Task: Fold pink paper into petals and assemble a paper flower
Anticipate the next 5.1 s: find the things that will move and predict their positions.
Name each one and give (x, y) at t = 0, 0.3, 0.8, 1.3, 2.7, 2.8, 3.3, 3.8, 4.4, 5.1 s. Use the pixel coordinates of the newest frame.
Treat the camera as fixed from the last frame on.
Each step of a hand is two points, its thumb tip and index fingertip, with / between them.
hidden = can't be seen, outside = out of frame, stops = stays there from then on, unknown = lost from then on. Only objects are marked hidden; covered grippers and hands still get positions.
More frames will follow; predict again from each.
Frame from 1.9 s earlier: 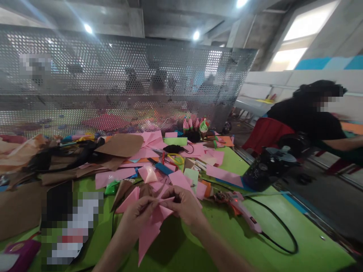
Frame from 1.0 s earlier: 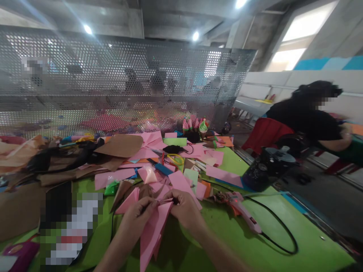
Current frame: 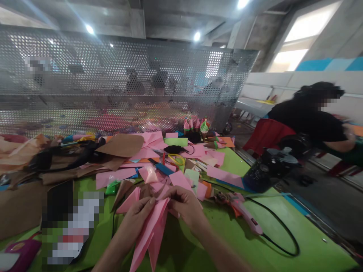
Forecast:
folded pink paper petal: (153, 228) (154, 228) (155, 228) (154, 228) (153, 225) (154, 216) (154, 214) (154, 215) (162, 211) (156, 203)
left hand: (158, 198)/(159, 211) (158, 200)/(160, 203) (158, 203)/(162, 202) (160, 205)/(159, 208) (159, 202)/(157, 198) (158, 201)/(157, 198) (159, 201)/(155, 207) (155, 198)/(156, 204) (156, 208)/(156, 206) (156, 199)/(156, 202)
right hand: (165, 204)/(165, 199) (170, 205)/(167, 200) (170, 205)/(168, 201) (170, 207)/(164, 199) (162, 199)/(167, 204) (165, 196)/(169, 201) (163, 200)/(163, 203) (160, 203)/(162, 206) (163, 199)/(166, 201) (163, 198)/(169, 199)

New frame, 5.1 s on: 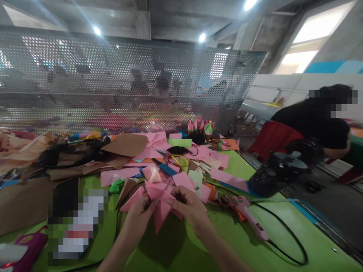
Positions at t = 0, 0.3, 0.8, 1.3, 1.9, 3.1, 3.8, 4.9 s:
folded pink paper petal: (160, 204) (160, 206) (156, 208) (160, 205) (155, 207) (164, 198) (161, 202) (161, 198)
left hand: (160, 200)/(160, 202) (161, 199)/(162, 196) (157, 198)/(159, 193) (163, 210)/(168, 199) (165, 211)/(161, 203) (154, 194)/(158, 192) (164, 201)/(161, 209) (161, 199)/(156, 206)
right hand: (167, 199)/(173, 200) (168, 198)/(169, 196) (168, 201)/(167, 200) (173, 198)/(169, 195) (170, 202)/(164, 198) (177, 193)/(175, 189) (173, 198)/(166, 193) (170, 193)/(170, 201)

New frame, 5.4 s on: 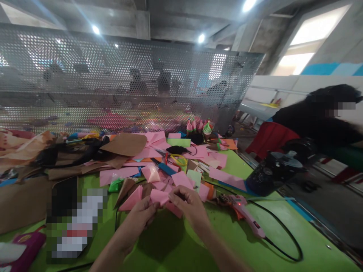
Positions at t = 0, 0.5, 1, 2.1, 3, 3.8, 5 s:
left hand: (164, 200)/(157, 210) (159, 198)/(154, 209) (160, 200)/(155, 212) (159, 199)/(154, 182) (157, 197)/(159, 196) (156, 199)/(161, 195) (160, 203)/(164, 207)
right hand: (170, 194)/(171, 203) (173, 191)/(170, 189) (172, 193)/(171, 189) (171, 193)/(172, 194) (171, 195)/(170, 196) (171, 193)/(171, 191) (167, 196)/(166, 200)

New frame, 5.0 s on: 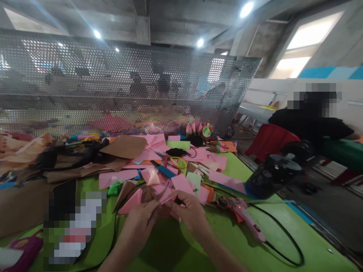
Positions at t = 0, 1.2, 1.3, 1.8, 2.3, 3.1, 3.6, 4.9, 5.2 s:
folded pink paper petal: (165, 200) (160, 222) (159, 224) (142, 206) (163, 207) (171, 195) (149, 215) (162, 211) (162, 210)
left hand: (159, 207)/(163, 211) (159, 201)/(159, 205) (159, 202)/(158, 207) (137, 189)/(136, 195) (163, 203)/(158, 213) (131, 197)/(131, 202) (151, 202)/(152, 204) (155, 201)/(162, 193) (155, 202)/(162, 194)
right hand: (166, 199)/(166, 203) (160, 210)/(163, 216) (159, 211)/(160, 215) (167, 200)/(167, 210) (167, 196)/(170, 204) (177, 189)/(175, 192) (158, 217)/(154, 219) (166, 202)/(168, 209) (165, 202)/(168, 209)

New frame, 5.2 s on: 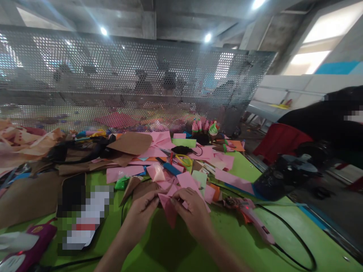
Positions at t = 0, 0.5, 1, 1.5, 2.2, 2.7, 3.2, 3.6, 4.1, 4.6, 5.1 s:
folded pink paper petal: (168, 207) (168, 207) (168, 208) (169, 208) (169, 202) (171, 208) (166, 197) (165, 199) (163, 195) (170, 197) (172, 203)
left hand: (161, 198)/(168, 191) (161, 198)/(168, 191) (161, 198)/(168, 191) (163, 199)/(169, 192) (160, 195)/(163, 190) (163, 203)/(166, 201) (158, 196)/(160, 197) (159, 196)/(161, 196) (158, 195)/(158, 200) (162, 196)/(160, 206) (166, 199)/(165, 199)
right hand: (171, 199)/(174, 206) (171, 198)/(174, 206) (171, 199)/(174, 206) (172, 199)/(174, 206) (173, 196)/(174, 199) (172, 201)/(173, 204) (170, 203)/(174, 207) (172, 204)/(176, 210) (174, 197)/(175, 207) (170, 202)/(173, 201) (172, 197)/(173, 198)

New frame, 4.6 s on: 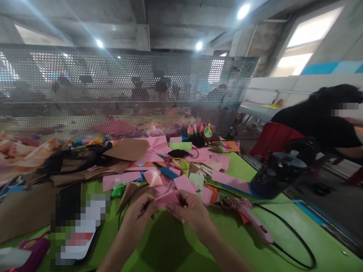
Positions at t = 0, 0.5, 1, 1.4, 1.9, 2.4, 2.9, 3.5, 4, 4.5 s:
folded pink paper petal: (166, 200) (168, 206) (167, 207) (166, 209) (144, 192) (149, 202) (151, 206) (153, 217) (148, 224) (153, 240)
left hand: (158, 200)/(156, 210) (162, 202)/(162, 203) (160, 201)/(161, 205) (158, 201)/(159, 207) (134, 188)/(135, 192) (139, 197)/(136, 181) (144, 205)/(148, 198) (148, 218)/(151, 212) (140, 232)/(150, 227) (141, 266)/(157, 254)
right hand: (165, 205)/(170, 205) (168, 200)/(169, 201) (168, 200)/(168, 201) (168, 198)/(170, 206) (176, 194)/(172, 193) (180, 200)/(176, 194) (185, 193)/(182, 187) (183, 191)/(180, 191) (182, 192)/(179, 192) (182, 195)/(176, 193)

